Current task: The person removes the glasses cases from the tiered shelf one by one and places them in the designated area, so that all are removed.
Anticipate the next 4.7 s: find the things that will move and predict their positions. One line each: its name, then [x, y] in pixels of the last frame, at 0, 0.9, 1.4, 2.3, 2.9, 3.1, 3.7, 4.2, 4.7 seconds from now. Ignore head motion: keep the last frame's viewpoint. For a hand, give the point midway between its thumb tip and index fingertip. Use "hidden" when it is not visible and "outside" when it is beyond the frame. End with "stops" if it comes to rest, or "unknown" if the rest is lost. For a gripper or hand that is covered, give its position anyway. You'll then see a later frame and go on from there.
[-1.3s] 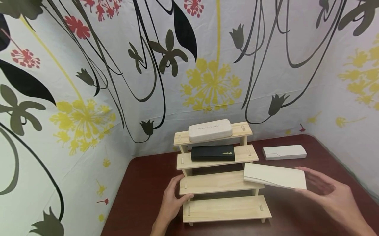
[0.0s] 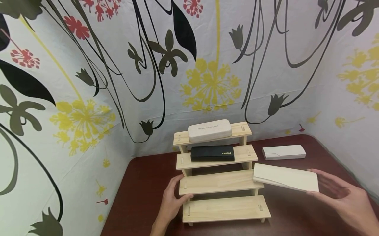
cream glasses case with curved flap: [285, 178] [288, 173] [290, 172] [288, 175] [288, 175] [288, 175] [288, 175] [289, 175] [291, 173]

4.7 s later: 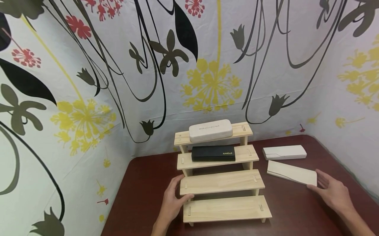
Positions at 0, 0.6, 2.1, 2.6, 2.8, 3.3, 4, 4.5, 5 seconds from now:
cream glasses case with curved flap: [292, 173] [293, 170] [291, 166] [290, 164] stops
right hand: [315, 175] [318, 174] [313, 169] [312, 167] [313, 168] [307, 167] [310, 166] [313, 165] [313, 164]

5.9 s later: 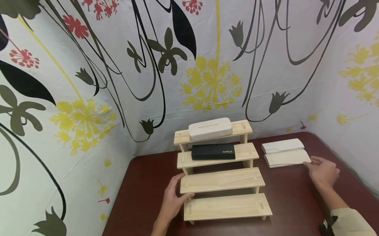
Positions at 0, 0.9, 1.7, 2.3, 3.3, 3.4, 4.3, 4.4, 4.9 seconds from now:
left hand: [194, 182] [192, 181] [184, 171] [184, 162] [188, 157] stops
right hand: [314, 160] [311, 154] [293, 141] [268, 139] [245, 148] [243, 149] [236, 149] stops

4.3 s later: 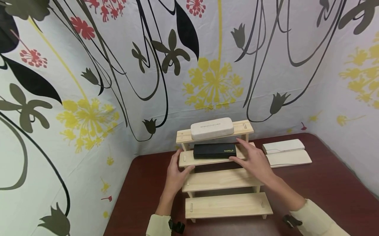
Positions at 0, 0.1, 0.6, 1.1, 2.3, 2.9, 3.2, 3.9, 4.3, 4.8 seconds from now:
black glasses case with gold lettering: [215, 151] [215, 151] [215, 151] [215, 151] [215, 151] [216, 152] [216, 151] [220, 152] [225, 153] [232, 154]
right hand: [237, 149] [236, 149] [235, 149] [234, 150] [235, 151] [235, 152] [235, 151] [239, 153] [244, 154] [252, 155]

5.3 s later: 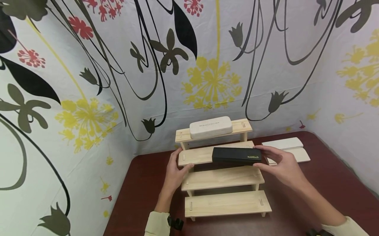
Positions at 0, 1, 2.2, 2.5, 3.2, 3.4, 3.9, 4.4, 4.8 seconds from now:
black glasses case with gold lettering: [237, 155] [255, 164] [272, 171] [275, 172] [281, 175] [284, 175] [291, 175] stops
right hand: [258, 155] [278, 165] [295, 171] [298, 173] [303, 176] [305, 176] [316, 176] stops

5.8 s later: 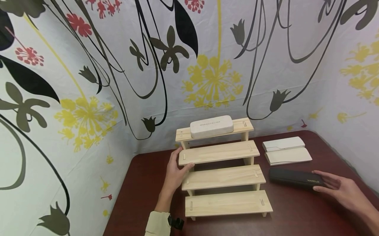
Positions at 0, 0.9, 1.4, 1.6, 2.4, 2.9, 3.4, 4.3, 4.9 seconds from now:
black glasses case with gold lettering: [296, 178] [296, 176] [297, 175] [297, 174] [296, 171] stops
right hand: [315, 178] [316, 176] [317, 174] [317, 173] [319, 170] [321, 169] [321, 169] stops

